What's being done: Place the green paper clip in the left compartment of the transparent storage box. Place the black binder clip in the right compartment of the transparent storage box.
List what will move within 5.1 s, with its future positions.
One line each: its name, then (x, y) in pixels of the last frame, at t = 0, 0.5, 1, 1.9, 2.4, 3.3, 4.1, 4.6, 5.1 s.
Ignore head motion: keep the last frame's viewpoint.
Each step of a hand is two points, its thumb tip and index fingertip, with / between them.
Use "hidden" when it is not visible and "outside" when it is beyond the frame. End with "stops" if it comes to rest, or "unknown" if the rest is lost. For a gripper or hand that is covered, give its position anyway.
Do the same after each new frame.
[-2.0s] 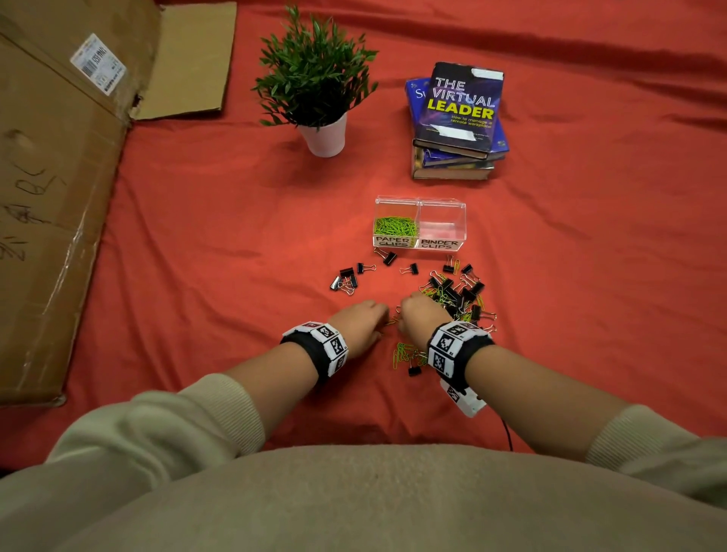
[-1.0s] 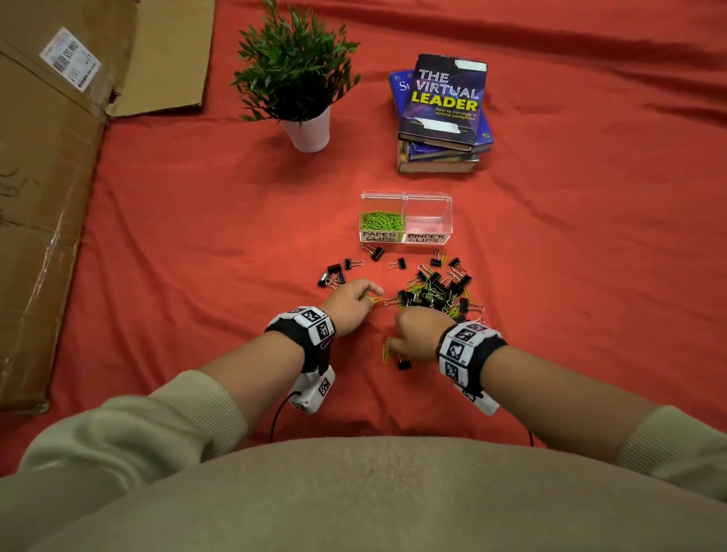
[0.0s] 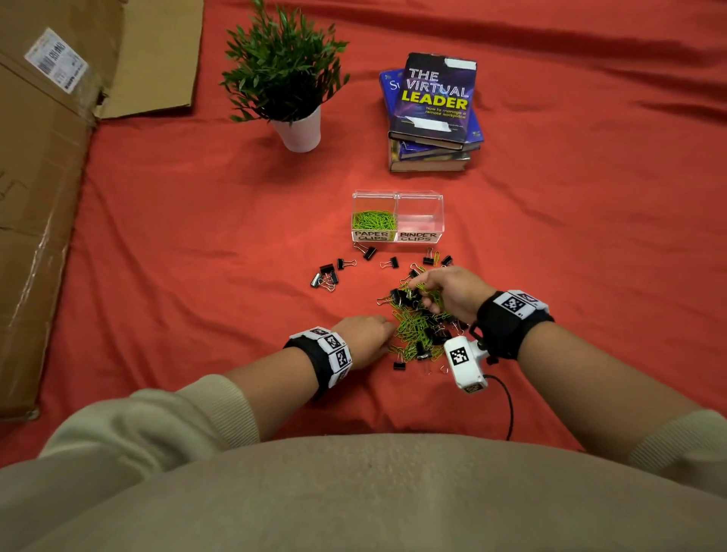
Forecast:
bunch of green paper clips: (429, 296) (434, 297) (438, 298) (369, 197) hidden hidden hidden hidden hidden
left hand: (387, 344)/(387, 332) (378, 307)/(381, 307) (399, 308)/(404, 309) (374, 294)/(368, 292) (374, 200)/(372, 202) (369, 259)/(381, 251) (362, 259)/(369, 252) (358, 272)/(370, 280) (362, 297)/(356, 290)
right hand: (426, 285)/(410, 288) (415, 326)/(437, 323) (421, 308)/(428, 312) (372, 200)/(373, 208) (428, 208)/(423, 214) (436, 269)/(440, 262) (420, 279)/(421, 283) (424, 271)/(419, 273) (402, 296)/(400, 289)

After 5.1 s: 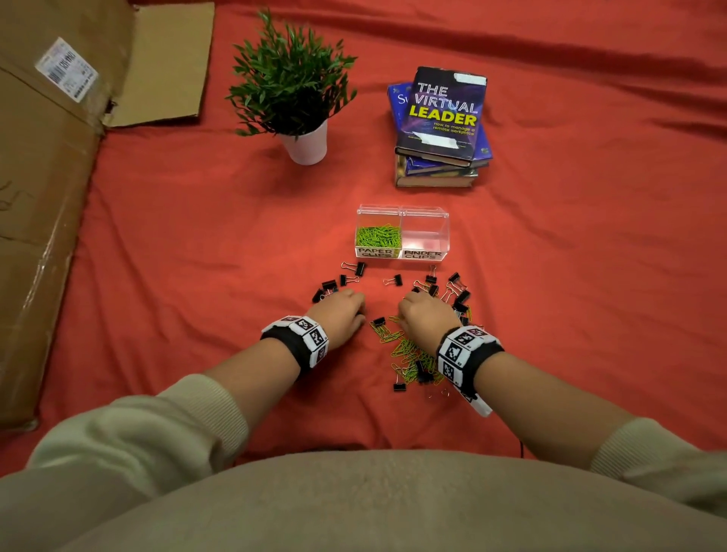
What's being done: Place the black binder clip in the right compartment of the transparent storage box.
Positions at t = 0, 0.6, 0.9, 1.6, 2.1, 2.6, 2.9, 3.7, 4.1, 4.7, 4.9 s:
bunch of green paper clips: hidden (415, 288) (421, 295) (408, 311) (399, 322) (453, 307) hidden hidden hidden (400, 310) (403, 308)
bunch of green paper clips: hidden hidden hidden hidden (380, 297) hidden hidden hidden hidden (374, 306) (366, 308)
black binder clip: (379, 322) (378, 316) (371, 305) (365, 302) stops
left hand: (364, 315)/(358, 307) (375, 320)/(373, 304) (370, 318)/(371, 302) (374, 323)/(374, 316) (377, 292)/(383, 287) (378, 286)/(384, 298) (406, 323)/(392, 326) (384, 326)/(370, 310) (369, 319)/(366, 316) (366, 308)/(370, 308) (359, 308)/(376, 306)
right hand: (404, 315)/(403, 307) (415, 292)/(417, 294) (420, 302)/(407, 290) (401, 336)/(400, 332) (398, 326)/(397, 325) (442, 284)/(443, 298) (413, 304)/(411, 301) (417, 314)/(403, 297) (412, 319)/(409, 309) (405, 319)/(407, 317) (405, 313)/(407, 312)

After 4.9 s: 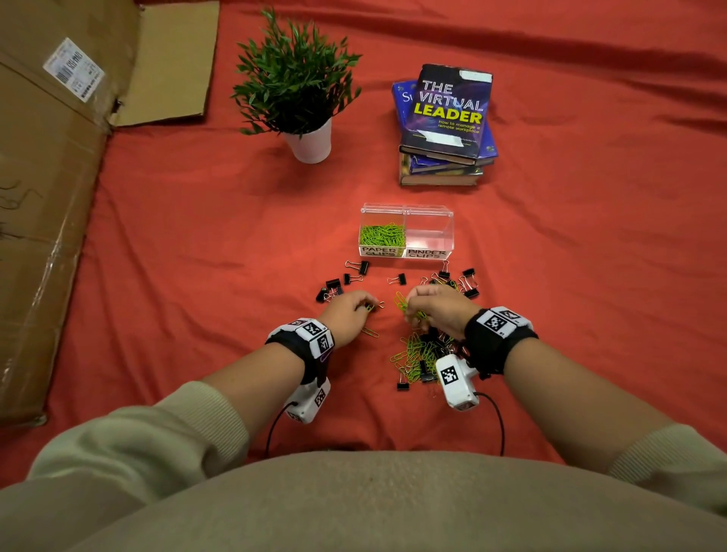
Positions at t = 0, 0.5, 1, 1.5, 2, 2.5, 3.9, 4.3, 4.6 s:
bunch of green paper clips: (407, 307) (381, 228) hidden hidden hidden hidden hidden hidden hidden
bunch of green paper clips: hidden hidden hidden hidden (415, 313) hidden hidden hidden (466, 317)
left hand: (363, 307)/(380, 305) (365, 321)/(358, 315) (377, 333)/(369, 318) (362, 304)/(360, 308) (351, 303)/(358, 309) (360, 314)/(356, 313) (400, 357)/(397, 349) (395, 316)/(391, 319) (393, 307)/(410, 308)
right hand: (408, 312)/(410, 311) (385, 231)/(385, 229) (402, 296)/(394, 300) (417, 341)/(414, 345) (419, 314)/(409, 310) (410, 352)/(408, 341) (421, 347)/(422, 336) (424, 329)/(431, 333) (458, 306)/(447, 299)

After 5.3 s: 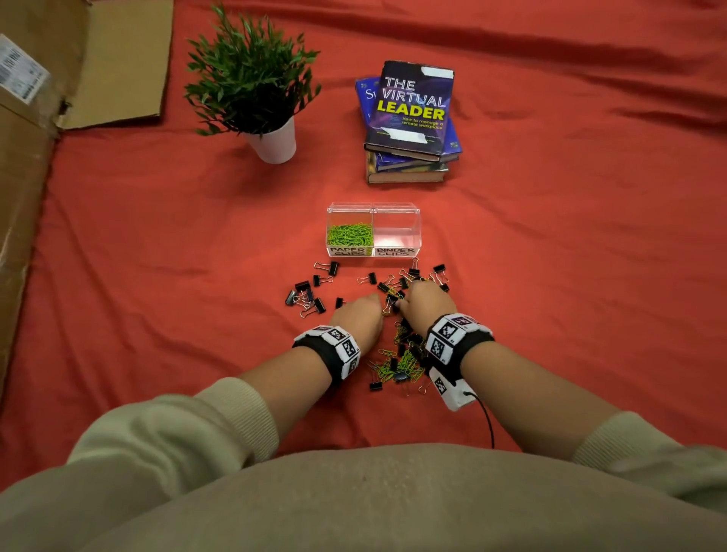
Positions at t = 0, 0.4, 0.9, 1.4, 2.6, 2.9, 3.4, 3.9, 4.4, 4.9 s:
bunch of green paper clips: (418, 301) (408, 294) (352, 209) hidden hidden hidden hidden hidden hidden hidden
left hand: (377, 312)/(373, 307) (365, 320)/(359, 308) (346, 316)/(342, 311) (342, 242)/(342, 239) (396, 299)/(384, 285) (379, 301)/(372, 290) (380, 296)/(387, 293) (371, 296)/(379, 289) (371, 288)/(377, 284) (392, 278)/(407, 290)
right hand: (400, 300)/(413, 310) (399, 282)/(402, 290) (351, 214)/(349, 219) (395, 231)/(381, 231) (440, 281)/(437, 283) (410, 296)/(412, 275) (416, 300)/(418, 297) (461, 260)/(446, 260) (425, 279)/(431, 276) (451, 263)/(449, 267)

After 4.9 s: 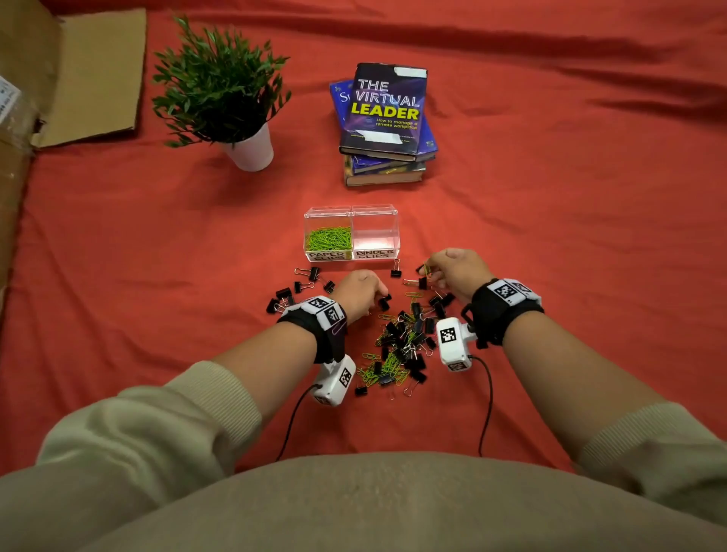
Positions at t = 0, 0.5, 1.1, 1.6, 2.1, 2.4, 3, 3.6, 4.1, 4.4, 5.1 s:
bunch of green paper clips: (429, 271) hidden hidden hidden hidden hidden hidden (395, 273) (317, 228) hidden hidden
black binder clip: hidden hidden hidden hidden (384, 324) (365, 291) (360, 288) stops
black binder clip: hidden hidden hidden (436, 303) (413, 303) (419, 282) (417, 283) hidden hidden hidden hidden
left hand: (372, 280)/(386, 293) (385, 311)/(387, 304) (373, 298)/(375, 299) (398, 319)/(399, 315) (387, 322)/(385, 315) (368, 291)/(363, 283) (381, 326)/(381, 316) (356, 321)/(353, 315) (323, 305)/(322, 305) (313, 248)/(317, 249) (371, 305)/(362, 299)
right hand: (430, 263)/(428, 267) (419, 293)/(418, 292) (432, 274)/(426, 278) (438, 308)/(445, 322) (422, 307)/(409, 296) (428, 287)/(417, 275) (420, 316)/(418, 315) (398, 272)/(400, 282) (323, 227)/(318, 233) (354, 220)/(333, 223) (404, 323)/(402, 318)

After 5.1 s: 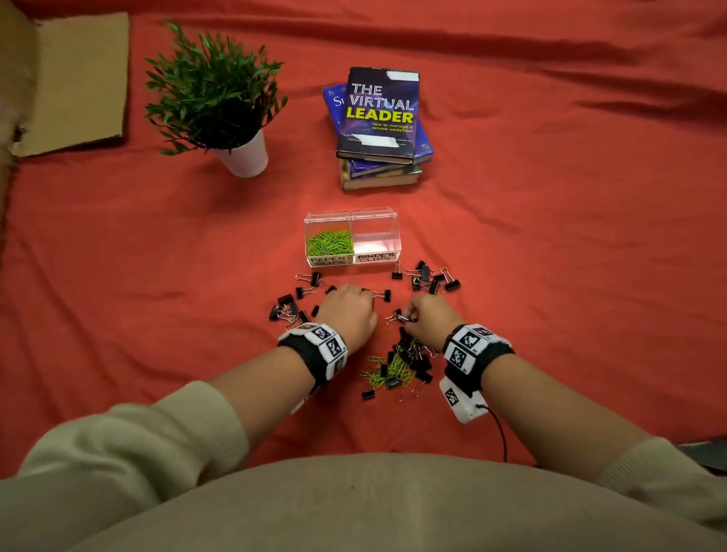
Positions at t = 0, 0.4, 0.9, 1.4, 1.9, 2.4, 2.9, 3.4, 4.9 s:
bunch of green paper clips: hidden hidden hidden hidden hidden (446, 300) (445, 304) (444, 307) (432, 314)
left hand: (375, 308)/(365, 303) (368, 316)/(362, 306) (385, 308)/(391, 302) (387, 312)/(386, 307) (410, 319)/(407, 308) (397, 320)/(401, 315) (400, 317)/(404, 309) (399, 319)/(397, 315) (387, 333)/(393, 326)
right hand: (408, 325)/(406, 320) (420, 298)/(414, 294) (417, 306)/(409, 305) (414, 321)/(416, 319) (430, 322)/(429, 318) (455, 299)/(439, 300) (446, 321)/(441, 317) (448, 309)/(438, 309) (426, 305)/(422, 307)

